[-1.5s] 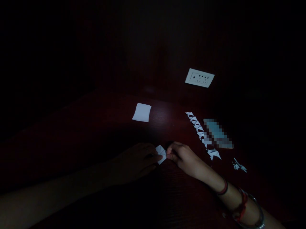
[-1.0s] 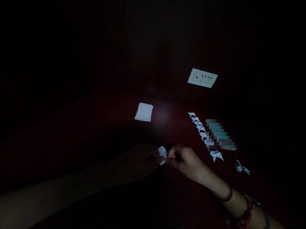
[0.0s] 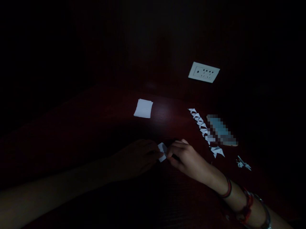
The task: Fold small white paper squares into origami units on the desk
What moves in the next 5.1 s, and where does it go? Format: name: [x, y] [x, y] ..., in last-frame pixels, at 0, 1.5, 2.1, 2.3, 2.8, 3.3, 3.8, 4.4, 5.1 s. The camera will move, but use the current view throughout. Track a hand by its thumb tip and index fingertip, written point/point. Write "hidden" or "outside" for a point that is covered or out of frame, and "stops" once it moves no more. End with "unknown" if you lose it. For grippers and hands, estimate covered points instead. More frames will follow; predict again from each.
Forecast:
right hand: [170, 158]/[169, 161] [170, 156]/[167, 158] [170, 157]/[167, 157] [170, 157]/[170, 159] [169, 158]/[170, 162] [174, 160]/[166, 158] [173, 160]/[170, 160] [174, 155]/[166, 149] [170, 149]/[167, 151]

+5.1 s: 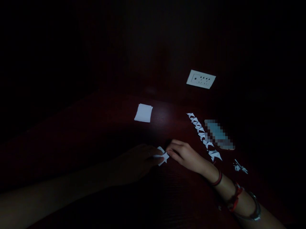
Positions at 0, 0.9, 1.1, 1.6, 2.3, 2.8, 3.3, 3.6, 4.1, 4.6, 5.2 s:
folded white paper origami unit: [162, 156] [162, 156] [161, 156] [161, 156] [161, 156] [162, 156] [164, 153] [163, 153] [164, 153] [165, 154] [161, 148]
left hand: [151, 166]/[165, 161] [151, 165]/[165, 162] [150, 166]/[164, 162] [149, 165]/[165, 161] [150, 164]/[165, 160] [151, 164]/[166, 161] [149, 161]/[165, 150] [149, 159]/[161, 151] [152, 161]/[161, 151] [155, 167]/[162, 156] [153, 164]/[162, 156]
right hand: [169, 153]/[167, 155] [169, 153]/[169, 154] [170, 152]/[169, 154] [173, 153]/[167, 154] [173, 158]/[163, 157] [174, 156]/[164, 157] [179, 151]/[170, 147] [179, 150]/[171, 146] [177, 149]/[170, 145] [178, 146]/[170, 143] [178, 147]/[170, 143]

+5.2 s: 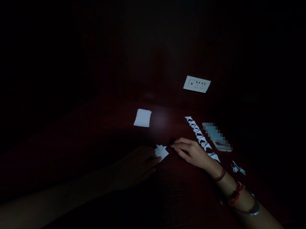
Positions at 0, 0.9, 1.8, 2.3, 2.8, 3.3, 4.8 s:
right hand: [177, 150]/[170, 147] [169, 157]/[164, 157] [170, 153]/[167, 156] [168, 152]/[169, 155] [168, 154]/[166, 151] [169, 154]/[167, 154] [171, 158]/[164, 157]

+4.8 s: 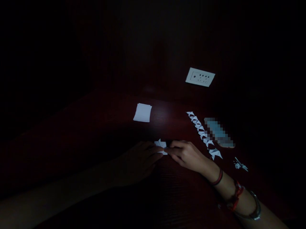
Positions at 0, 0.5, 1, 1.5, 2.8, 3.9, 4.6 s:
right hand: [171, 154]/[165, 153] [174, 154]/[168, 154] [177, 152]/[166, 147] [176, 153]/[169, 151] [170, 153]/[169, 155] [168, 158]/[169, 161] [174, 158]/[166, 158]

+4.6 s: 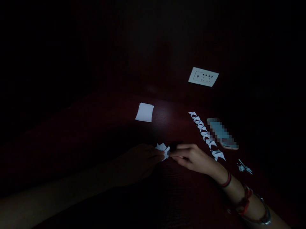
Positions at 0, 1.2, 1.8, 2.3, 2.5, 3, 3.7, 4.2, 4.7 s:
left hand: [153, 164]/[165, 157] [153, 164]/[167, 157] [154, 164]/[166, 158] [153, 161]/[166, 154] [151, 151]/[160, 146] [153, 158]/[163, 155] [153, 159]/[164, 157] stops
right hand: [176, 158]/[168, 158] [175, 160]/[167, 158] [176, 161]/[172, 163] [175, 160]/[167, 154] [174, 158]/[166, 150] [174, 162]/[165, 158] [173, 163]/[165, 159] [175, 164]/[170, 166] [178, 159]/[168, 157]

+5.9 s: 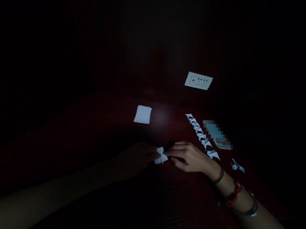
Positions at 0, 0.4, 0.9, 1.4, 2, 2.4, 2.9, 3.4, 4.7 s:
right hand: [174, 160]/[165, 158] [174, 161]/[168, 162] [173, 160]/[165, 159] [172, 161]/[164, 160] [170, 161]/[162, 159] [170, 163]/[163, 159] [169, 163]/[160, 159] [174, 152]/[165, 147] [170, 157]/[161, 155]

